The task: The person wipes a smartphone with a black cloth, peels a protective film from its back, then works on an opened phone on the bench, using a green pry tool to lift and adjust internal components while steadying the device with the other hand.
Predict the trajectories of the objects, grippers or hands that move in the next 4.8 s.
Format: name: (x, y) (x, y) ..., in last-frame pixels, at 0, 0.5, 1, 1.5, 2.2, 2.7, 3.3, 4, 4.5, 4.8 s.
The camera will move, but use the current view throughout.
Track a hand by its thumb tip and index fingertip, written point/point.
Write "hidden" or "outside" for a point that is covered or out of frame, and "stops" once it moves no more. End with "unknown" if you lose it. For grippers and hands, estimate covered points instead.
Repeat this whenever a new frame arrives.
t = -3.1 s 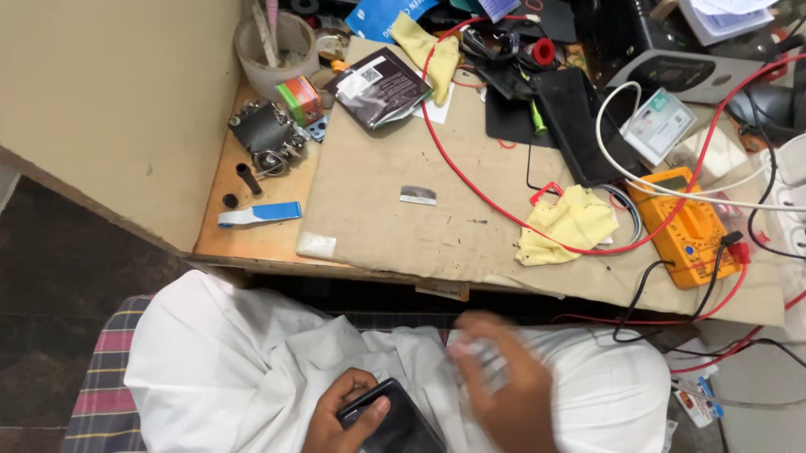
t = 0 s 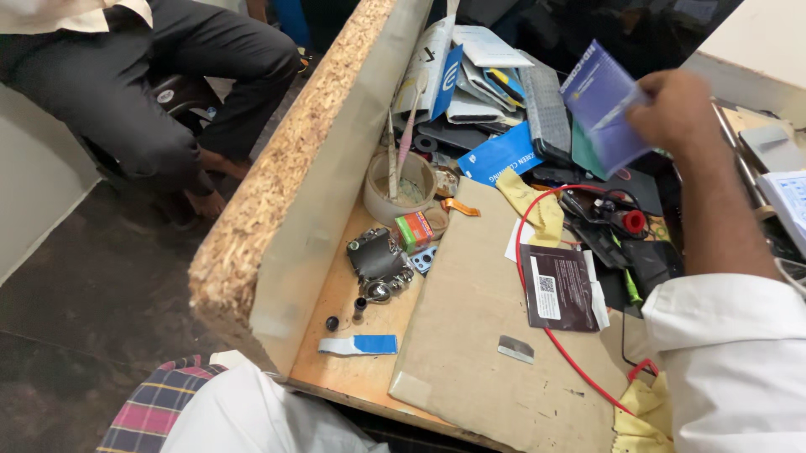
dark grey Vivo smartphone: hidden hidden hidden outside (499, 298) (474, 300) (468, 295) (462, 282) (466, 276) (460, 287)
purple flat packet: (607, 107) (596, 126) (586, 145) stops
white VP Royal padded sleeve: (491, 48) (481, 49) (612, 64) (639, 182) (639, 225) (693, 267) stops
black and gold glass protector package: hidden hidden hidden (565, 142) (552, 197) (540, 173) (562, 200) (535, 208) (534, 201) (534, 201)
right hand: (622, 113)/(628, 87) (492, 80)/(493, 35) (677, 59)/(673, 47) (715, 195)/(681, 176) (693, 233)/(734, 213) (580, 188)/(605, 166) (653, 200)/(678, 146) outside outside outside

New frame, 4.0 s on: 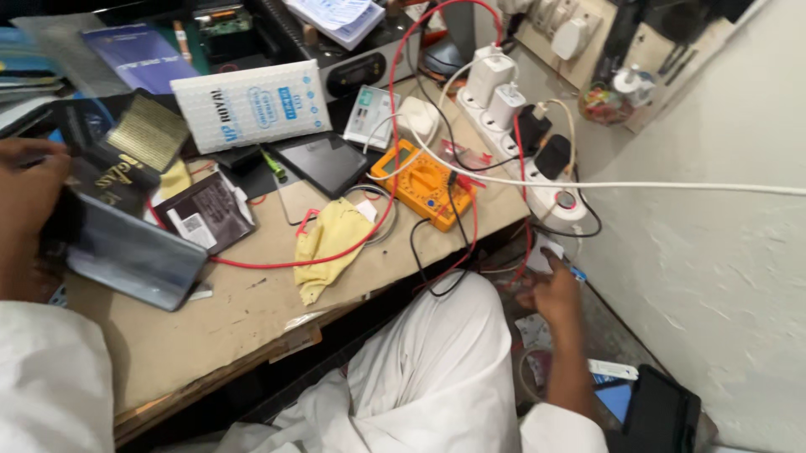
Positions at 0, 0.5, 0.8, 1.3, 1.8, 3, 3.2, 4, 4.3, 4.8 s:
dark grey Vivo smartphone: (128, 252) (94, 252) (116, 260) (167, 267) stops
beige charging cable: (529, 279) (567, 302) (685, 296) (712, 304) hidden (215, 285) (276, 205) (300, 148) (296, 144) (299, 173)
left hand: (76, 145)/(80, 128) (74, 101)/(68, 97) (84, 142)/(73, 134) (448, 320)/(452, 254) (590, 207)/(577, 187) (258, 239)/(224, 155) (151, 103)/(158, 77) outside outside outside
right hand: (529, 276)/(534, 243) (619, 271)/(605, 279) (756, 256)/(732, 256) outside/(771, 168) (525, 250)/(516, 207) (256, 265)/(229, 210) (264, 162)/(256, 146) (285, 76)/(288, 59) (280, 84)/(278, 65) (272, 72)/(270, 60)

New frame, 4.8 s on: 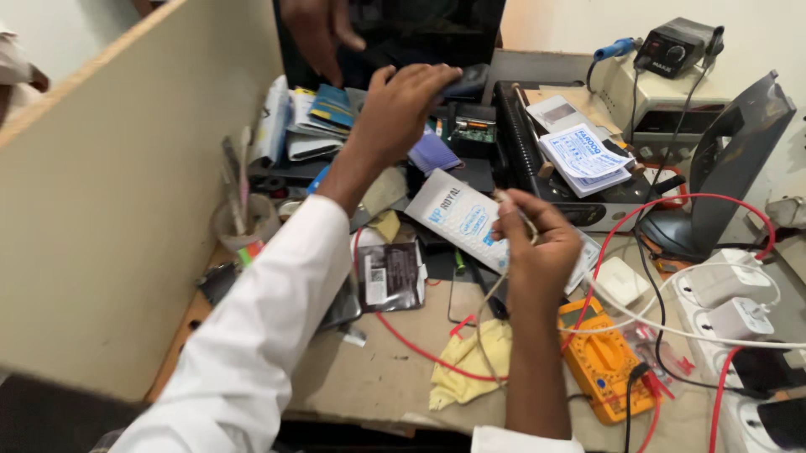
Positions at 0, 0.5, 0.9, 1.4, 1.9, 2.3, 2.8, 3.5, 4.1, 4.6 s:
dark grey Vivo smartphone: (343, 306) (343, 306) (343, 306) (343, 306) (343, 306) (343, 306) (324, 269) (316, 246) (321, 260) (290, 298)
beige charging cable: (486, 302) outside outside outside outside outside (356, 303) (370, 247) (291, 298) (291, 298)
smartphone with blue lock screen: (447, 83) (418, 221) (401, 262) (393, 273) (368, 286) (340, 309) (373, 169) (369, 123) (343, 157) (314, 186)
left hand: (440, 95)/(464, 61) (411, 201)/(445, 175) (404, 228)/(445, 205) (403, 239)/(441, 215) (396, 253)/(436, 233) (390, 287)/(436, 278) (335, 266)/(320, 239) (360, 258)/(305, 218) (325, 257)/(273, 210) (240, 273)/(277, 241)
right hand: (506, 200)/(508, 188) (529, 237)/(527, 218) (516, 258)/(521, 243) (496, 276)/(507, 255) (491, 284)/(499, 265) (500, 278)/(492, 255) (422, 185)/(411, 182) (399, 135)/(398, 131) (396, 157)/(402, 142) (350, 215)/(327, 189)

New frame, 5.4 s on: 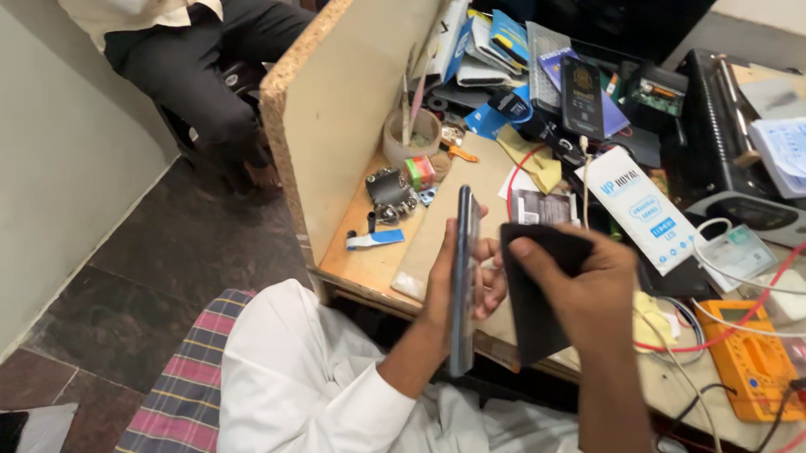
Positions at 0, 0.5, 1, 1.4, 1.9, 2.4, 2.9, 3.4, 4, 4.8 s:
dark grey Vivo smartphone: (462, 281) (464, 391) (439, 426) (442, 399) (442, 394) (449, 391) (456, 374) stops
black cloth-like sheet: (542, 287) (554, 360) (547, 430) (538, 412) (531, 406) (531, 394) (549, 380) (544, 381) (547, 374) (546, 367)
left hand: (440, 224)/(491, 216) (441, 330)/(488, 308) (438, 438)/(451, 389) (455, 384)/(461, 318) (450, 380)/(453, 304) (457, 369)/(469, 309) (461, 342)/(476, 288) (461, 341)/(477, 291) (460, 333)/(480, 284) (455, 340)/(473, 293)
right hand: (514, 250)/(521, 240) (540, 333)/(544, 317) (535, 414)/(536, 403) (517, 385)/(527, 364) (499, 378)/(508, 359) (500, 378)/(507, 361) (520, 360)/(525, 350) (516, 363)/(525, 353) (518, 356)/(527, 346) (514, 349)/(525, 336)

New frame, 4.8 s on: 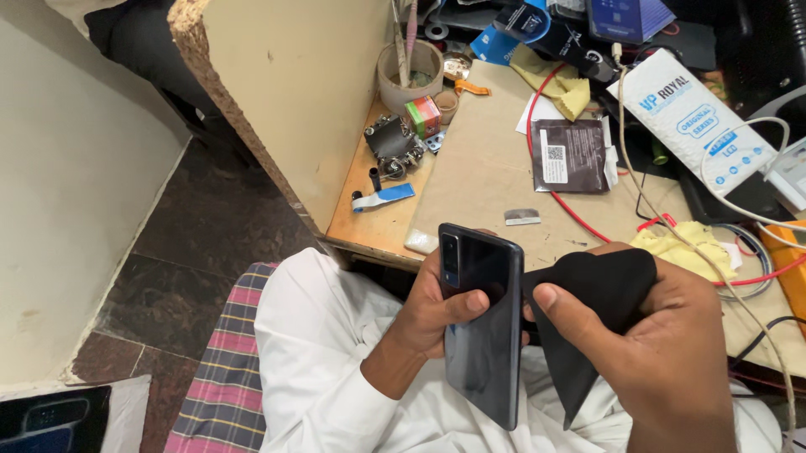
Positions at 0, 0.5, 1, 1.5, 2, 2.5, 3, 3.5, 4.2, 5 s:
dark grey Vivo smartphone: (482, 325) (479, 326) (517, 245) (496, 283) (498, 289) (499, 308) (463, 392) outside (448, 443) (448, 422)
black cloth-like sheet: (584, 315) (584, 317) (681, 250) (611, 275) (634, 283) (639, 303) (556, 412) outside outside (554, 447)
left hand: (479, 294)/(496, 241) (477, 295)/(494, 248) (516, 235)/(526, 169) (490, 240)/(516, 202) (492, 260)/(507, 203) (497, 279)/(511, 220) (444, 314)/(467, 299) (454, 414)/(451, 355) (454, 409)/(443, 348) (459, 390)/(439, 323)
right hand: (546, 298)/(559, 282) (544, 303)/(555, 294) (622, 230)/(640, 215) (565, 251)/(583, 232) (581, 259)/(608, 243) (590, 282)/(611, 264) (523, 382)/(527, 371) (502, 447)/(511, 442) (512, 449)/(524, 444) (523, 431)/(540, 427)

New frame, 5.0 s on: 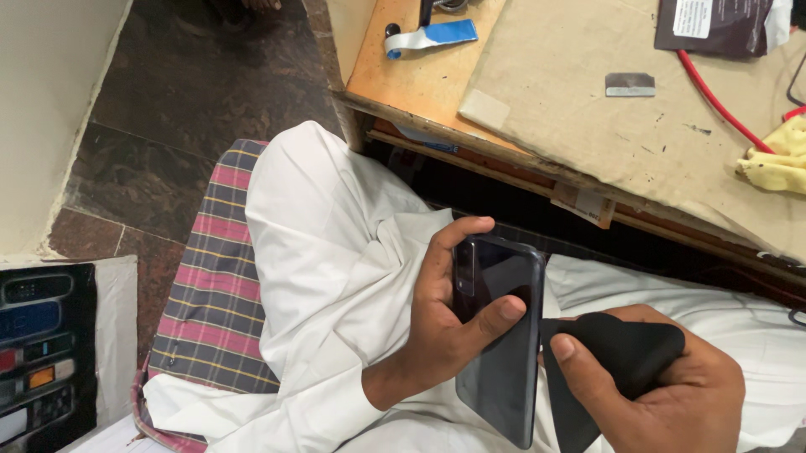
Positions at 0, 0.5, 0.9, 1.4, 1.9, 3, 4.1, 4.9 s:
dark grey Vivo smartphone: (499, 338) (525, 310) outside outside outside outside outside outside
black cloth-like sheet: (602, 365) (626, 343) outside (675, 15) (669, 25) outside outside outside
left hand: (518, 305)/(490, 224) (551, 295)/(521, 199) outside outside outside outside outside outside
right hand: (566, 346)/(587, 343) (588, 317)/(604, 312) outside outside outside outside outside outside

